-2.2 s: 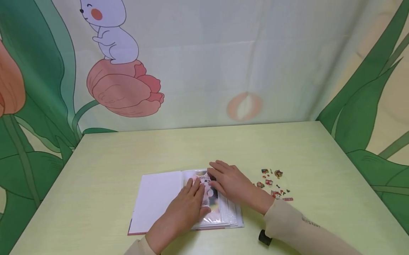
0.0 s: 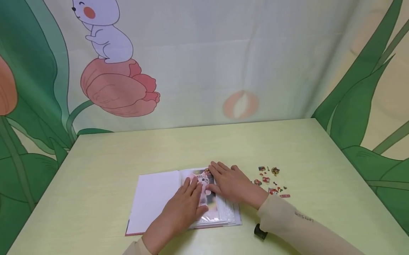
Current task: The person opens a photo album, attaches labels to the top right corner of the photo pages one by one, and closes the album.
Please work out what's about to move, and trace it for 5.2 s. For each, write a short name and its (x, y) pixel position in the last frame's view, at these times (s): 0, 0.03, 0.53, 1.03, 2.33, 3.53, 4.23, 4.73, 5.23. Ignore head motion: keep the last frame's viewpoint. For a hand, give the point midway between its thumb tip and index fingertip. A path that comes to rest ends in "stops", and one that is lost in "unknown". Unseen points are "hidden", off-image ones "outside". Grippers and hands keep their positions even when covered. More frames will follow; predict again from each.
right hand: (203, 171) (203, 170) (202, 174) (201, 176) (201, 179) (200, 174) (200, 171) (202, 169) (211, 166)

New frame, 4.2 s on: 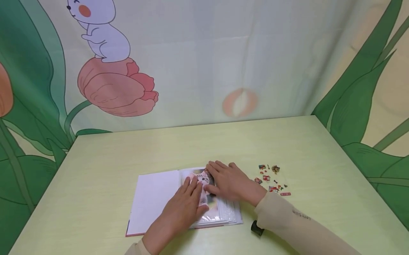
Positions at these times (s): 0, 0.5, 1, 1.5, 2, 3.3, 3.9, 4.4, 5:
right hand: (201, 170) (202, 168) (212, 165) (211, 168) stops

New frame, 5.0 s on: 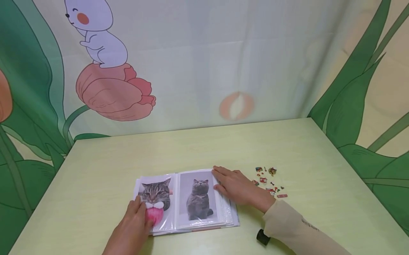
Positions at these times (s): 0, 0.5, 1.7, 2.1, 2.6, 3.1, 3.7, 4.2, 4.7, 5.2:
left hand: (151, 202) (152, 204) (155, 198) (163, 186) (182, 177) (208, 173) (232, 171) (246, 175) (248, 179) (245, 180)

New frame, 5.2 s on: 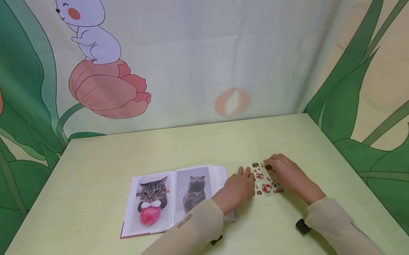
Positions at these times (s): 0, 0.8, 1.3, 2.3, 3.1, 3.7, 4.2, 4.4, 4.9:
small yellow cartoon sticker: (268, 167) (269, 168) (269, 167) (264, 169) (265, 170) (265, 171) (265, 171) (264, 170) (256, 167)
left hand: (242, 176) (243, 176) (243, 177) (243, 178) (242, 176) (242, 177) (240, 173) (236, 171) (215, 169)

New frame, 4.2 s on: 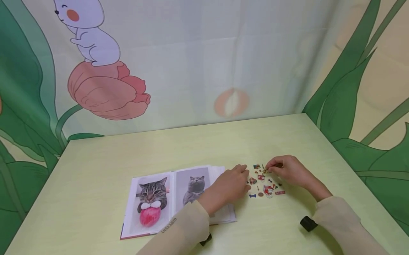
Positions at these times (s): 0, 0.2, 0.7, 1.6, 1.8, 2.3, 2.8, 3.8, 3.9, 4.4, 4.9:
small yellow cartoon sticker: (264, 171) (263, 170) (255, 167) (226, 163) (220, 163) (201, 166) (181, 168) (167, 173) (167, 174) (165, 177) (166, 179)
left hand: (239, 173) (235, 171) (214, 169) (166, 174) (161, 177) (157, 183) (155, 188) (156, 190) stops
right hand: (256, 165) (255, 164) (246, 162) (220, 157) (215, 158) (197, 160) (178, 161) (165, 165) (165, 165) (163, 167) (163, 169)

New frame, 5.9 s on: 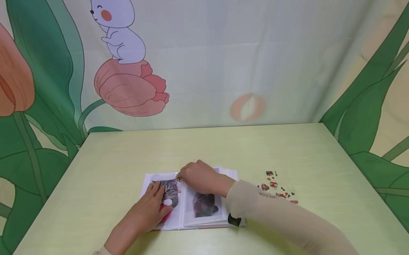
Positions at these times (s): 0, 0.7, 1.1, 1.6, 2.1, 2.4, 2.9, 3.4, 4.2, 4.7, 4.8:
right hand: (179, 172) (178, 178) (179, 176) (177, 185) (179, 181) (179, 178) (176, 183) (179, 176) (174, 183) unknown

